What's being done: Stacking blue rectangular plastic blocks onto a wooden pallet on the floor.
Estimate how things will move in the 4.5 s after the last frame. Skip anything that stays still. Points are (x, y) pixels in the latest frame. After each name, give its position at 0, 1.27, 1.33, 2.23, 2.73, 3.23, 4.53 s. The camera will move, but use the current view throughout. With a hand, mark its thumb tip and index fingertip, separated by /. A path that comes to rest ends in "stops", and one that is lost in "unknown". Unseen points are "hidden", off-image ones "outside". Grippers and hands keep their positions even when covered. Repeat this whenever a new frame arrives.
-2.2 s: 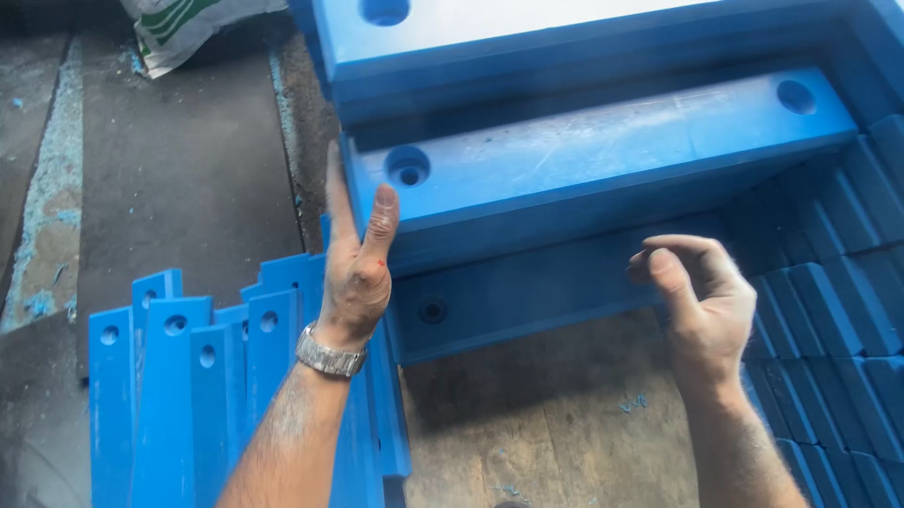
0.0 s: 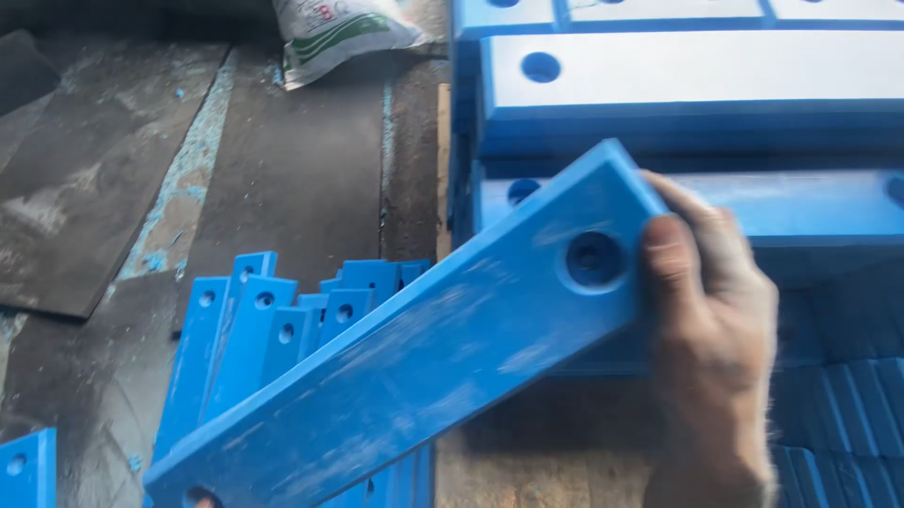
pair of blue plastic blocks: (403, 360) (667, 142) (638, 146) hidden hidden hidden (653, 118)
blue plastic block with two holes: (282, 356) (282, 356) (282, 356) (231, 428) (276, 414) (285, 468) (628, 301)
blue plastic block with two holes: (342, 322) (342, 322) (342, 322) (342, 322) (210, 448) (171, 483) (626, 333)

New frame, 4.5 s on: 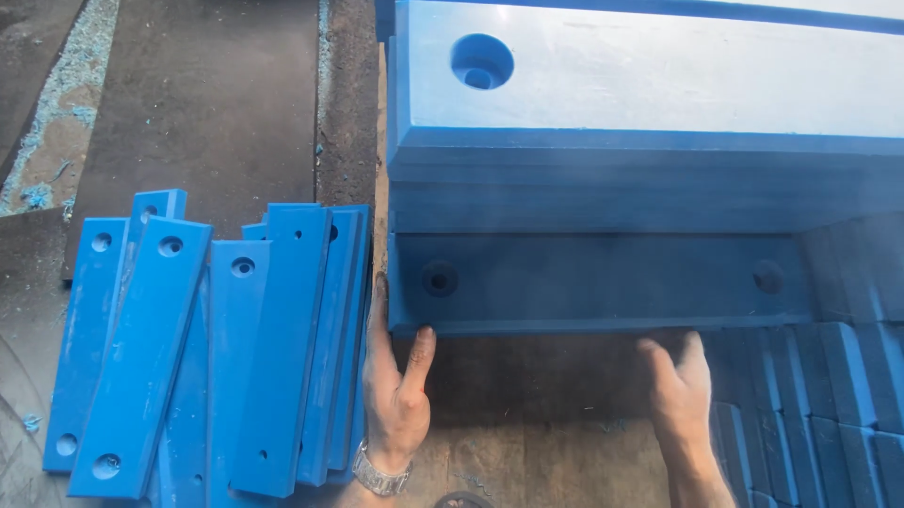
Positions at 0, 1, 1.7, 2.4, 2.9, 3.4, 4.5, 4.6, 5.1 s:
blue plastic block with two holes: (600, 279) (600, 245) (600, 245) (600, 245) (600, 245) (600, 245) hidden hidden hidden
blue plastic block with two holes: (280, 346) (273, 339) (283, 340) (328, 367) (321, 423) (317, 433) (636, 250) (643, 221) (643, 221)
blue plastic block with two holes: (230, 367) (230, 367) (230, 367) (230, 367) (230, 367) (230, 367) (230, 367) (230, 367) (274, 329)
left hand: (424, 334)/(381, 285) (291, 463)/(258, 419) (255, 468)/(275, 472) (323, 494)/(325, 490) outside unknown
right hand: (647, 345)/(656, 334) (280, 274)/(294, 259) (274, 234)/(304, 207) (290, 249)/(338, 210) (291, 289)/(341, 273) (462, 350)/(470, 277) (642, 343)/(681, 307) (526, 372)/(551, 344) (344, 413)/(346, 392)

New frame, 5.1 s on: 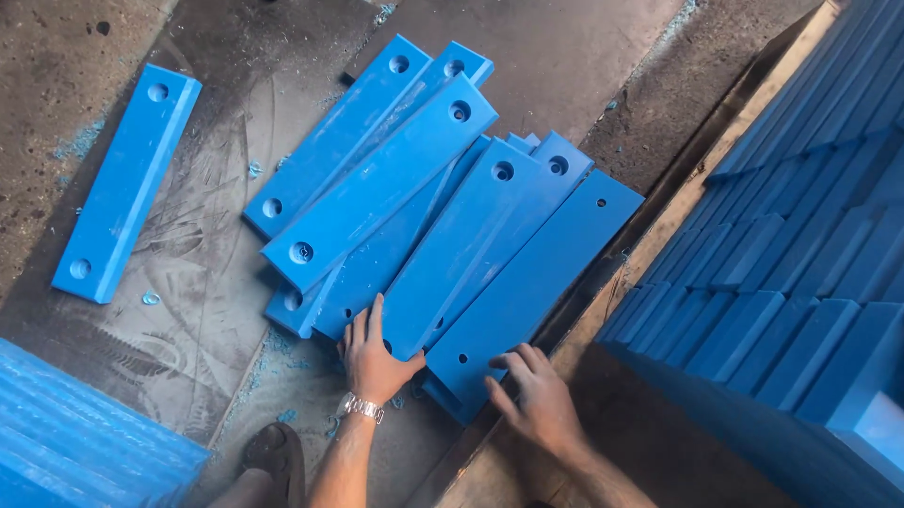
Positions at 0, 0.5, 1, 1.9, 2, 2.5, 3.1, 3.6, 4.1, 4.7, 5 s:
blue plastic block with two holes: (449, 254) (444, 244) (448, 241) (444, 239) (448, 241) (446, 267) outside outside hidden hidden hidden
blue plastic block with two holes: (533, 279) (528, 269) (507, 249) (475, 249) (469, 251) (471, 270) outside outside hidden hidden hidden
blue plastic block with two holes: (381, 182) (381, 182) (381, 182) (381, 182) (381, 182) (381, 182) (381, 182) (381, 182) (381, 182) (307, 164) (329, 146)
blue plastic block with two holes: (335, 135) (335, 135) (335, 135) (335, 135) (335, 135) (335, 135) (335, 135) (335, 135) (335, 135) (335, 135) (343, 163)
left hand: (419, 352)/(376, 293) (430, 346)/(384, 291) (430, 299)/(407, 273) (432, 347)/(381, 291) (426, 346)/(373, 309) (394, 373)/(400, 367) (484, 273)/(477, 233) outside/(880, 299) (444, 296)/(428, 284) (240, 249)/(236, 260) (271, 235)/(258, 246)
right hand: (490, 382)/(498, 364) (510, 278)/(556, 276) (488, 277)/(505, 259) (473, 222)/(497, 220) (474, 208)/(502, 215) (475, 213)/(496, 227) outside outside (566, 481)/(577, 481) (510, 426)/(518, 405) (507, 417)/(516, 391)

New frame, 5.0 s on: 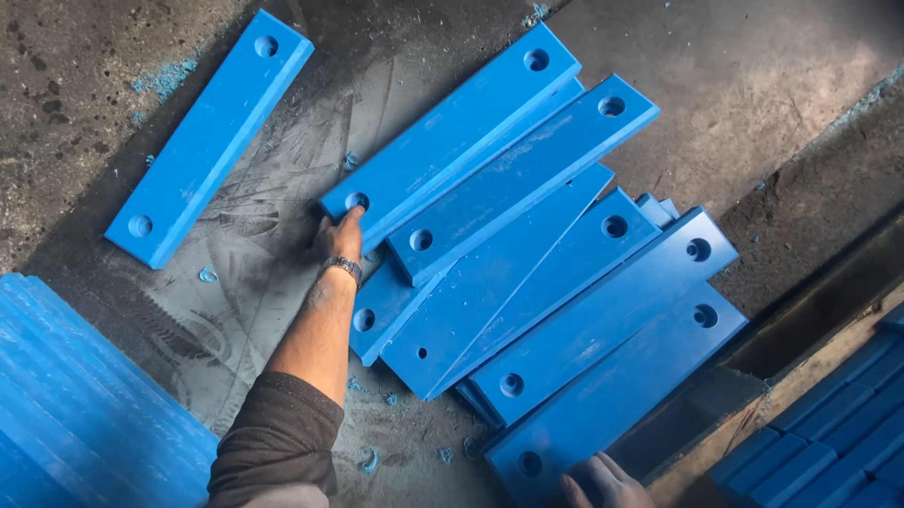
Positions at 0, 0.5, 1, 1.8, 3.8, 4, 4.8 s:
blue plastic block with two holes: (446, 133) (466, 133) (426, 381) outside outside outside outside
blue plastic block with two holes: (473, 158) (490, 156) (378, 398) outside hidden hidden hidden
left hand: (360, 207)/(340, 213) (384, 210)/(376, 206) (392, 496)/(356, 459) (440, 386)/(463, 326) unknown
right hand: (566, 476)/(578, 449) (552, 465)/(560, 454) (504, 294)/(450, 309) outside outside outside outside

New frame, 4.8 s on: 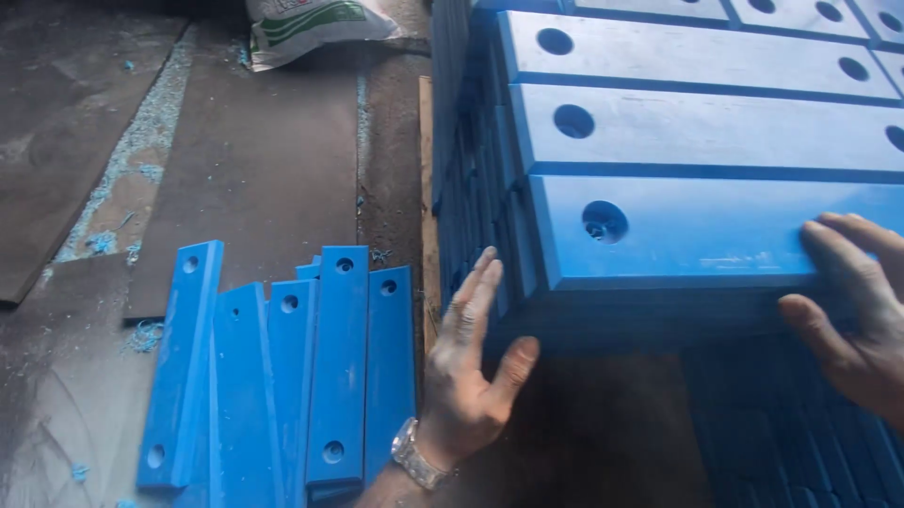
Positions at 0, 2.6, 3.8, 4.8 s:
blue plastic block with two holes: hidden (169, 297) (307, 487) (605, 345)
blue plastic block with two holes: (178, 360) (220, 300) (341, 506) (605, 364)
left hand: (521, 336)/(486, 266) (235, 349)/(162, 337) outside (463, 387)/(440, 344)
right hand: (781, 295)/(827, 228) (509, 402)/(498, 396) (345, 422)/(358, 413) (676, 397)/(653, 392)

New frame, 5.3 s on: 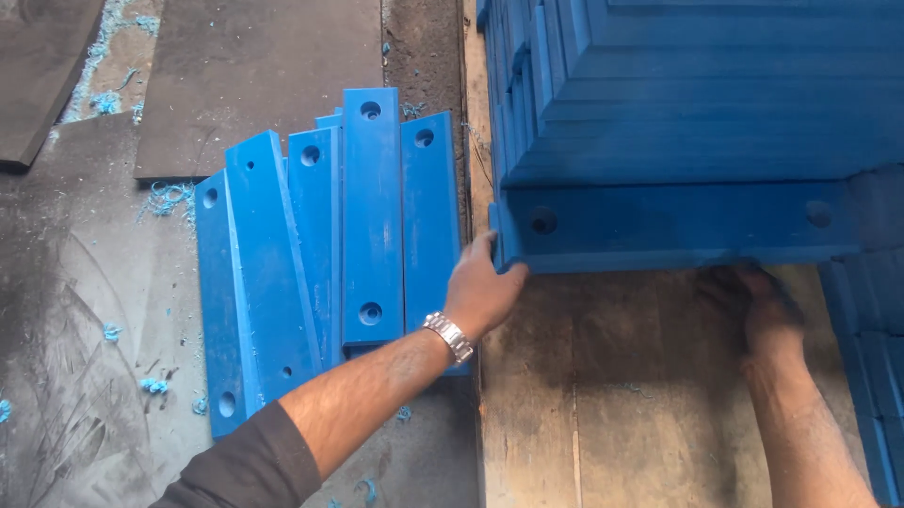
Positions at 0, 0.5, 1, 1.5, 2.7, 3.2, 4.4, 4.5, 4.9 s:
blue plastic block with two holes: (678, 222) (686, 226) (681, 230) (679, 233) (673, 220) (638, 332) (668, 360) (660, 363) (676, 356)
blue plastic block with two holes: (671, 261) (683, 263) (672, 269) (672, 269) (672, 269) (672, 269) (683, 238) (659, 235) (717, 227)
left hand: (520, 268)/(488, 229) (537, 290)/(510, 219) (508, 282)/(549, 233) (524, 287)/(542, 237) (521, 271)/(547, 215) (474, 363)/(495, 312) (545, 281)/(557, 242) (533, 280)/(540, 243) (572, 272)/(595, 231)
right hand: (745, 267)/(724, 261) (694, 276)/(692, 266) (743, 316)/(744, 300) (719, 299)/(727, 284) (717, 280)/(717, 275) (657, 332)/(692, 287) (696, 323)/(724, 298) (696, 329)/(723, 306) (707, 308)/(737, 285)

